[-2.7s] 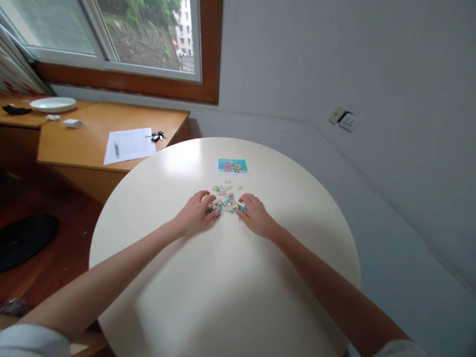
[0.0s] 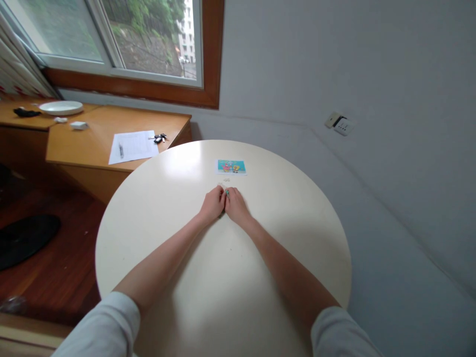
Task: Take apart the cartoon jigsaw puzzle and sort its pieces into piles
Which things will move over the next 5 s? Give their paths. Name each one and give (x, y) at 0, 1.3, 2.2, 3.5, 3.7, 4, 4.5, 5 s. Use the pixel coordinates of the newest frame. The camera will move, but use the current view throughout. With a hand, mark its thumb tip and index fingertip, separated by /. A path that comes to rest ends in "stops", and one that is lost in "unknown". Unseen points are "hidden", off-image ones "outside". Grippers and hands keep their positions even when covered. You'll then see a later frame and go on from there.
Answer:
pile of jigsaw puzzle pieces: (226, 193) (225, 192) (224, 200) (222, 209) (221, 213) (221, 221) stops
left hand: (224, 193)/(225, 197) (220, 188)/(224, 191) (219, 207)/(223, 195) (210, 194)/(209, 185) (215, 204)/(213, 188) (217, 230)/(219, 207) (221, 216)/(220, 213) (217, 214)/(213, 197)
right hand: (227, 195)/(223, 193) (224, 187)/(222, 191) (222, 208)/(223, 195) (224, 186)/(220, 181) (221, 201)/(214, 194) (227, 217)/(226, 203) (227, 213)/(224, 213) (225, 236)/(226, 203)

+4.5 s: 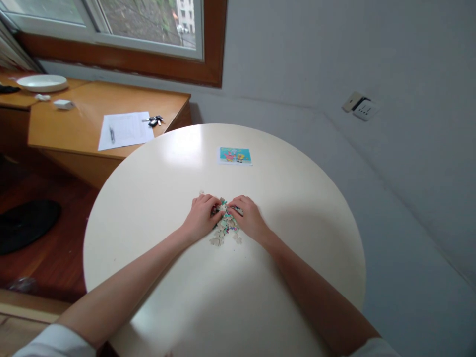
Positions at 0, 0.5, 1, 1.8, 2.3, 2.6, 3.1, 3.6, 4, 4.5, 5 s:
left hand: (223, 212)/(221, 209) (218, 210)/(213, 191) (224, 230)/(228, 205) (218, 207)/(216, 208) (216, 204)/(213, 197) stops
right hand: (229, 208)/(226, 209) (227, 236)/(228, 197) (221, 223)/(220, 207) (234, 205)/(228, 198) (239, 203)/(238, 190) (240, 202)/(240, 190) (241, 203)/(240, 190) (243, 203)/(241, 191) (244, 202)/(241, 192) (244, 202)/(241, 192) (242, 201)/(237, 192)

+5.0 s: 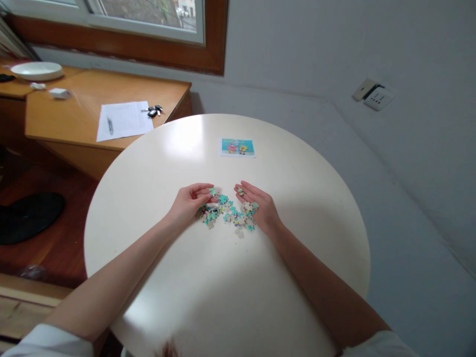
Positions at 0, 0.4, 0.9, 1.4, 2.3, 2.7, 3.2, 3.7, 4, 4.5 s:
pile of jigsaw puzzle pieces: (228, 211) (224, 209) (224, 210) (236, 187) (223, 196) (228, 197) (238, 199) (250, 195) stops
left hand: (216, 195)/(214, 189) (209, 195)/(213, 195) (218, 228)/(216, 193) (231, 191)/(237, 181) (217, 174)/(217, 172) (218, 174)/(220, 174) stops
right hand: (244, 193)/(239, 184) (235, 204)/(223, 195) (229, 229)/(233, 198) (238, 192)/(231, 177) (214, 206)/(217, 188) (221, 196)/(221, 191) (239, 180)/(236, 181) (265, 166)/(262, 170) (264, 172)/(260, 165) (264, 168)/(262, 174)

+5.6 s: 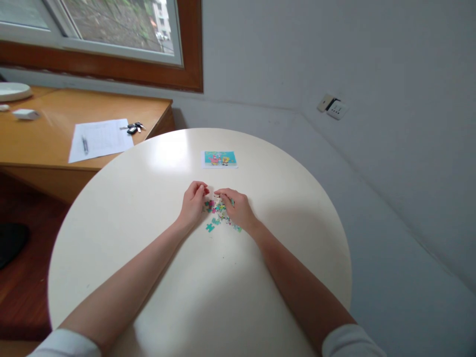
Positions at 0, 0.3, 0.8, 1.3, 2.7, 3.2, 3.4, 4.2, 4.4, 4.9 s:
pile of jigsaw puzzle pieces: (222, 211) (223, 212) (226, 211) (224, 210) (221, 250) (225, 253) stops
left hand: (204, 186)/(206, 189) (206, 187)/(209, 190) (213, 191)/(213, 186) (229, 226)/(222, 190) (222, 262)/(225, 228) (215, 221)/(215, 217) (204, 190)/(193, 202) (189, 173)/(182, 191) (186, 171)/(182, 190) (202, 181)/(211, 190)
right hand: (220, 195)/(213, 196) (220, 195)/(215, 200) (233, 193)/(223, 182) (222, 215)/(224, 191) (218, 249)/(219, 225) (231, 213)/(225, 209) (221, 201)/(221, 203) (221, 243)/(218, 239) (224, 236)/(223, 235) (222, 198)/(221, 194)

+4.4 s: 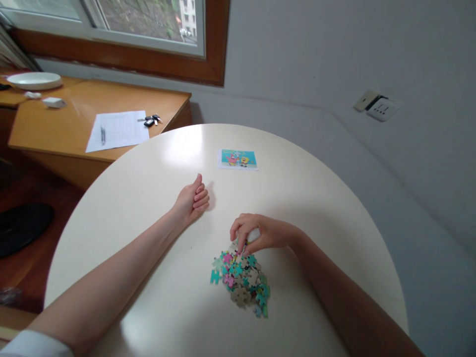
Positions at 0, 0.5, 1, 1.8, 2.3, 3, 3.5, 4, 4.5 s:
left hand: (202, 171)/(195, 193) (219, 184)/(229, 196) (217, 186)/(239, 199) (220, 192)/(239, 201) (219, 191)/(237, 199) (217, 188)/(236, 195) (216, 187)/(234, 191) (213, 185)/(228, 187) (213, 185)/(228, 187)
right hand: (242, 257)/(240, 253) (242, 207)/(239, 201) (243, 204)/(242, 202) (240, 205)/(241, 200) (244, 203)/(241, 205) (244, 205)/(241, 206) (245, 205)/(242, 206) (230, 257)/(228, 247) (231, 258)/(239, 252)

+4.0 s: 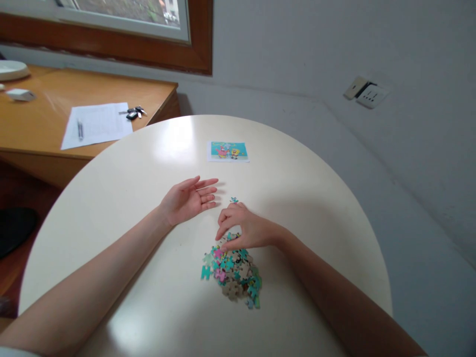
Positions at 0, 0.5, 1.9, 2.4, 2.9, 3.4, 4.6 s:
turquoise jigsaw piece: hidden (226, 246) (223, 204) (234, 191) (240, 194) stops
left hand: (201, 179)/(217, 181) (201, 179)/(216, 180) (210, 192)/(224, 198) (209, 191)/(223, 196) (210, 190)/(223, 194) (210, 191)/(222, 193) (208, 189)/(217, 188)
right hand: (220, 251)/(218, 242) (221, 253)/(229, 245) (226, 202)/(222, 198) (237, 192)/(236, 193) (243, 192)/(237, 191) (243, 193)/(236, 191) (238, 198)/(236, 198)

